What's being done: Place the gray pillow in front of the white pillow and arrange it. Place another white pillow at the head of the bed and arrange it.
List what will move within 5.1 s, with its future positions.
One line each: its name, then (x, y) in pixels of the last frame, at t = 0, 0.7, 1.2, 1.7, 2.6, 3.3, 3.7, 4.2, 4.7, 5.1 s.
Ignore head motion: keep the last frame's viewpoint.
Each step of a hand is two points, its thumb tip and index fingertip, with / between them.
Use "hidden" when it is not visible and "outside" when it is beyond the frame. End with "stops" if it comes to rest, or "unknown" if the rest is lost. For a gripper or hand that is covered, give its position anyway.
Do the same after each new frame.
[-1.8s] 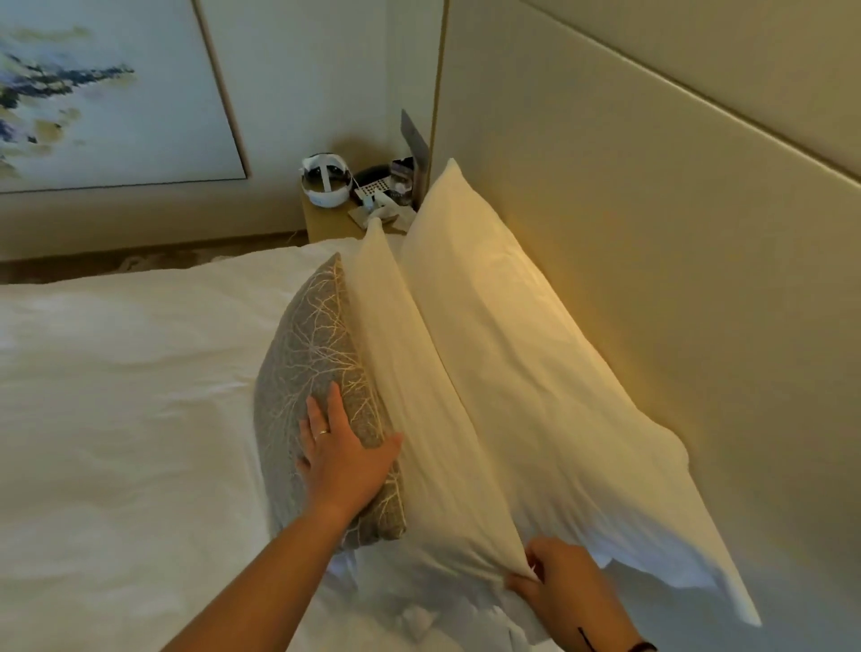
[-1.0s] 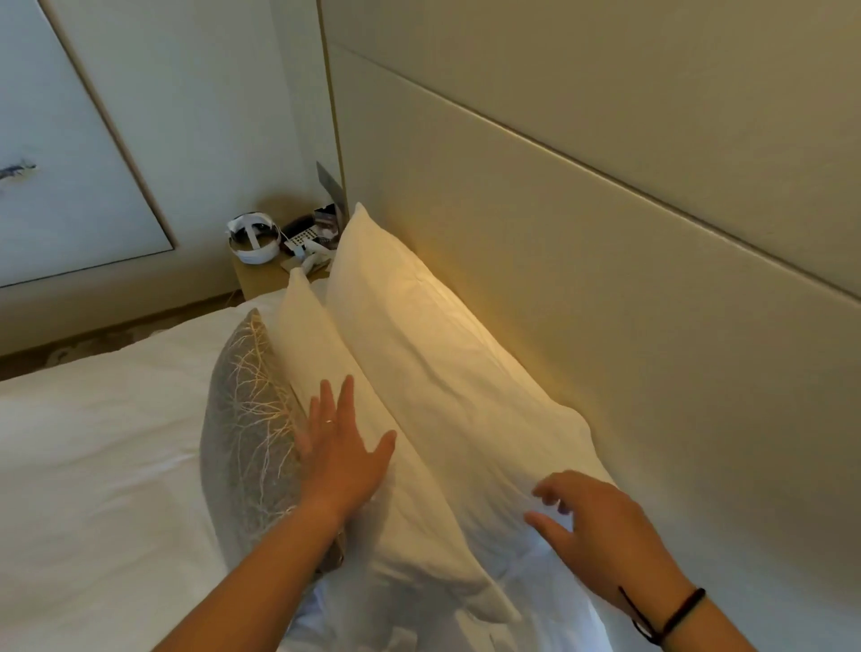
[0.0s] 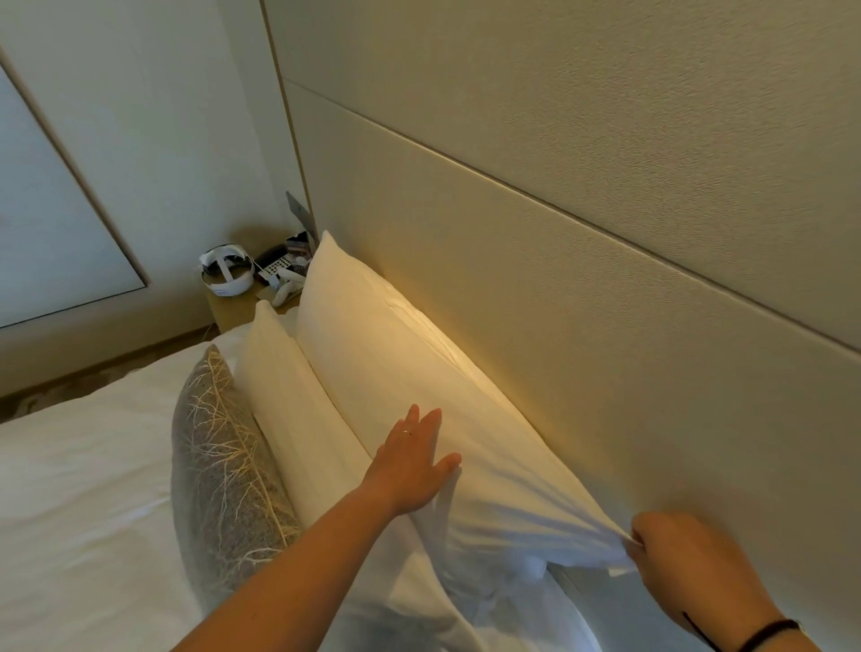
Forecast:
large white pillow: (430, 410) (426, 390) (426, 390) (426, 390) hidden hidden hidden hidden hidden hidden
left hand: (460, 452)/(437, 408) (465, 563)/(464, 526) outside outside unknown
right hand: (626, 538)/(651, 556) (598, 624)/(615, 574) outside outside unknown

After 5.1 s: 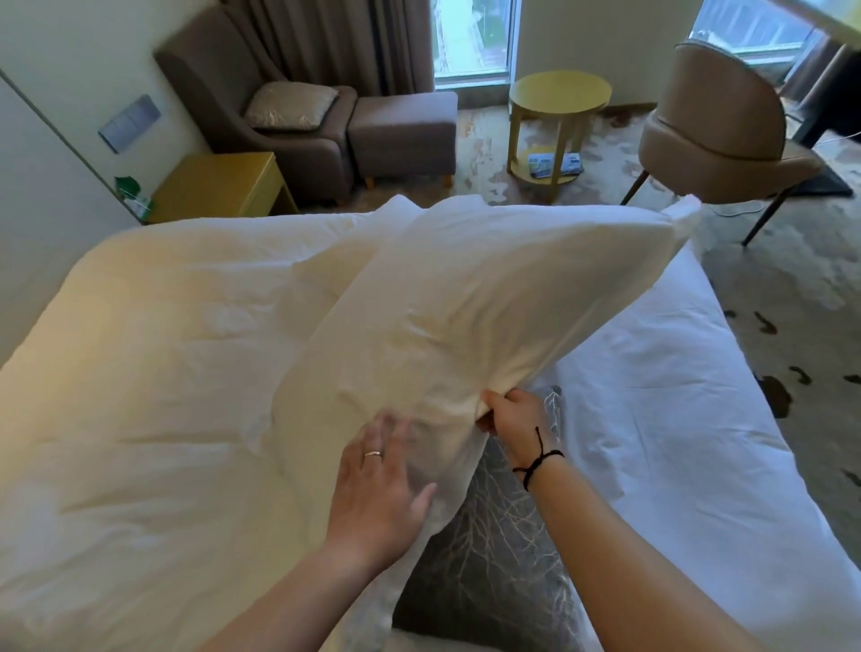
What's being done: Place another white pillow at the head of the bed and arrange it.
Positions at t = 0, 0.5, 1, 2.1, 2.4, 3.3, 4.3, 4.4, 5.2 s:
large white pillow: (437, 343) (422, 375) (407, 385) (90, 492) (108, 491) (116, 497) (149, 467) (151, 468) (142, 471)
left hand: (435, 483)/(403, 413) (311, 471)/(316, 471) (316, 484)/(308, 497) outside outside outside (37, 514)/(8, 571) (35, 517)/(3, 570) outside
right hand: (485, 395)/(481, 410) (302, 452)/(308, 456) (343, 470)/(342, 469) (49, 338)/(33, 339) (112, 365)/(99, 370) (45, 440)/(69, 444) (118, 408)/(118, 406) (135, 395)/(130, 382) (86, 393)/(102, 381)

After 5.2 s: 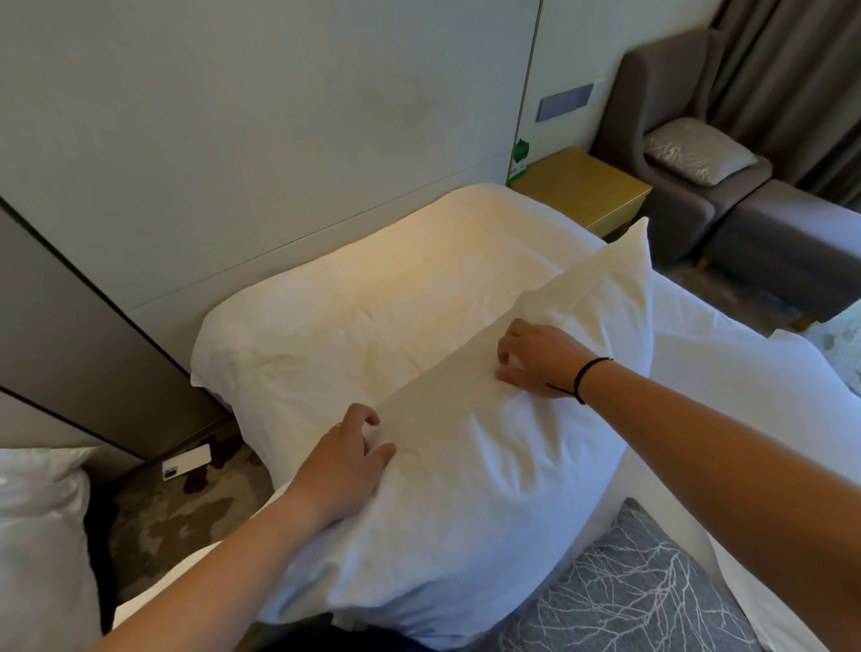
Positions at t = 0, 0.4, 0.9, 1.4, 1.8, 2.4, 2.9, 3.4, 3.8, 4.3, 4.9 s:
large white pillow: (478, 464) (470, 463) (467, 463) (450, 431) (358, 329) (283, 158) (302, 169) (287, 168) (394, 249) stops
white pillow: (767, 403) (767, 403) (767, 403) (767, 403) (767, 403) (767, 403) (767, 403) (767, 403) (767, 403) (767, 403) (782, 488)
left hand: (392, 438)/(381, 426) (416, 460)/(382, 458) (375, 415)/(360, 445) (371, 346)/(345, 365) (303, 206)/(279, 224) (238, 109)/(237, 116) (241, 173)/(234, 185) (293, 202)/(299, 177) (440, 361)/(449, 355) (619, 490)/(619, 483) (603, 486)/(612, 477)
right hand: (495, 369)/(502, 361) (494, 407)/(482, 358) (494, 396)/(474, 388) (522, 320)/(515, 331) (461, 252)/(450, 263) (330, 90)/(331, 79) (279, 193)/(312, 180) (322, 263)/(348, 271) (494, 441)/(505, 452) outside outside

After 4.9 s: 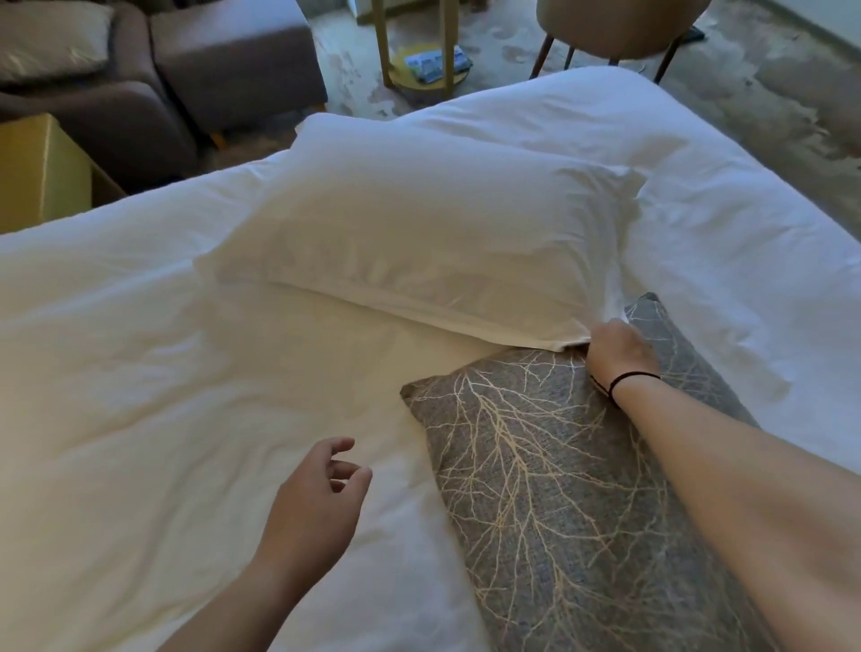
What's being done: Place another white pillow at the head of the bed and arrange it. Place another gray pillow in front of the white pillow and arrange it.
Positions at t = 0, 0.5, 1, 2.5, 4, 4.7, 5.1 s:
white pillow: (437, 235) (398, 285) (257, 531) (275, 562) outside outside outside
gray branch-patterned pillow: (592, 497) (592, 497) (592, 497) (592, 497) (592, 497) (592, 497) (639, 546)
left hand: (363, 468)/(357, 444) (233, 431)/(256, 449) outside outside unknown
right hand: (604, 329)/(607, 338) (300, 438)/(327, 475) outside outside/(43, 619) outside outside outside/(578, 611)

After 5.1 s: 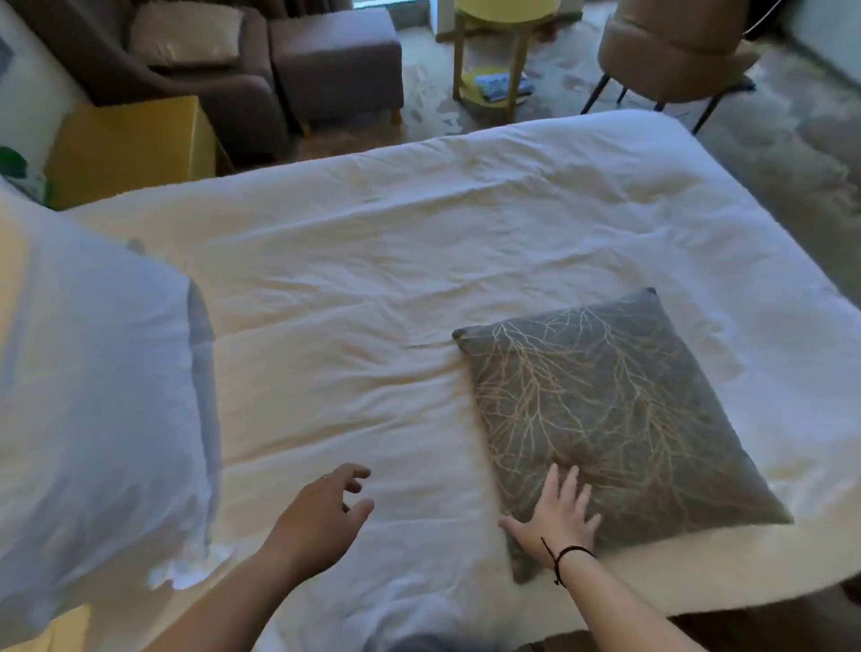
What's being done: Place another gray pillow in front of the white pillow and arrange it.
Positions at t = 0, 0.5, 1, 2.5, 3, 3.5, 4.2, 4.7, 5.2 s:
gray branch-patterned pillow: (605, 423) (609, 419) (503, 406) (131, 328) (148, 324) stops
left hand: (372, 499)/(373, 473) (398, 519)/(397, 500) (420, 426)/(406, 425) outside outside outside outside outside outside
right hand: (498, 517)/(560, 468) (540, 494)/(546, 475) (424, 448)/(428, 448) outside/(20, 407) outside outside outside outside outside

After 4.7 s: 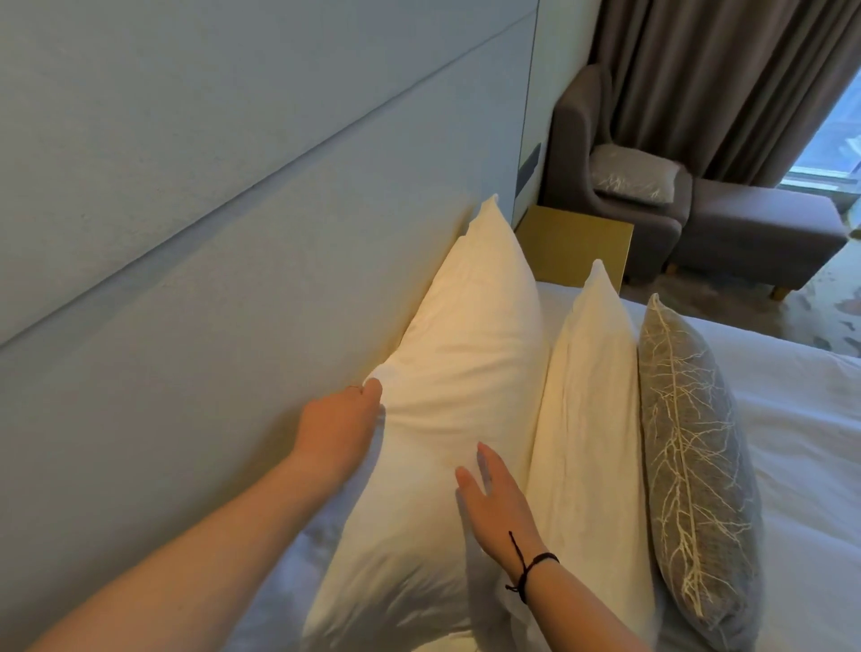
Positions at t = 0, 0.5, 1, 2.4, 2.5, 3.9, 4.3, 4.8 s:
large white pillow: (424, 437) (456, 387) (455, 359) (424, 462) (423, 477) (470, 480) stops
white pillow: (589, 450) (589, 450) (589, 450) (589, 450) (589, 450) (572, 475) (542, 483) (545, 480)
left hand: (362, 411)/(367, 399) (435, 330)/(423, 333) (437, 258)/(451, 250) (235, 580)/(229, 580) (250, 580)/(238, 583) (568, 574)/(549, 588) (487, 542)/(471, 566) (463, 597)/(449, 623)
right hand: (458, 465)/(478, 437) (493, 396)/(511, 380) (479, 379)/(502, 359) (405, 536)/(441, 476) (405, 549)/(440, 484) (609, 647)/(630, 605) (553, 621)/(588, 569) (525, 599)/(546, 542)

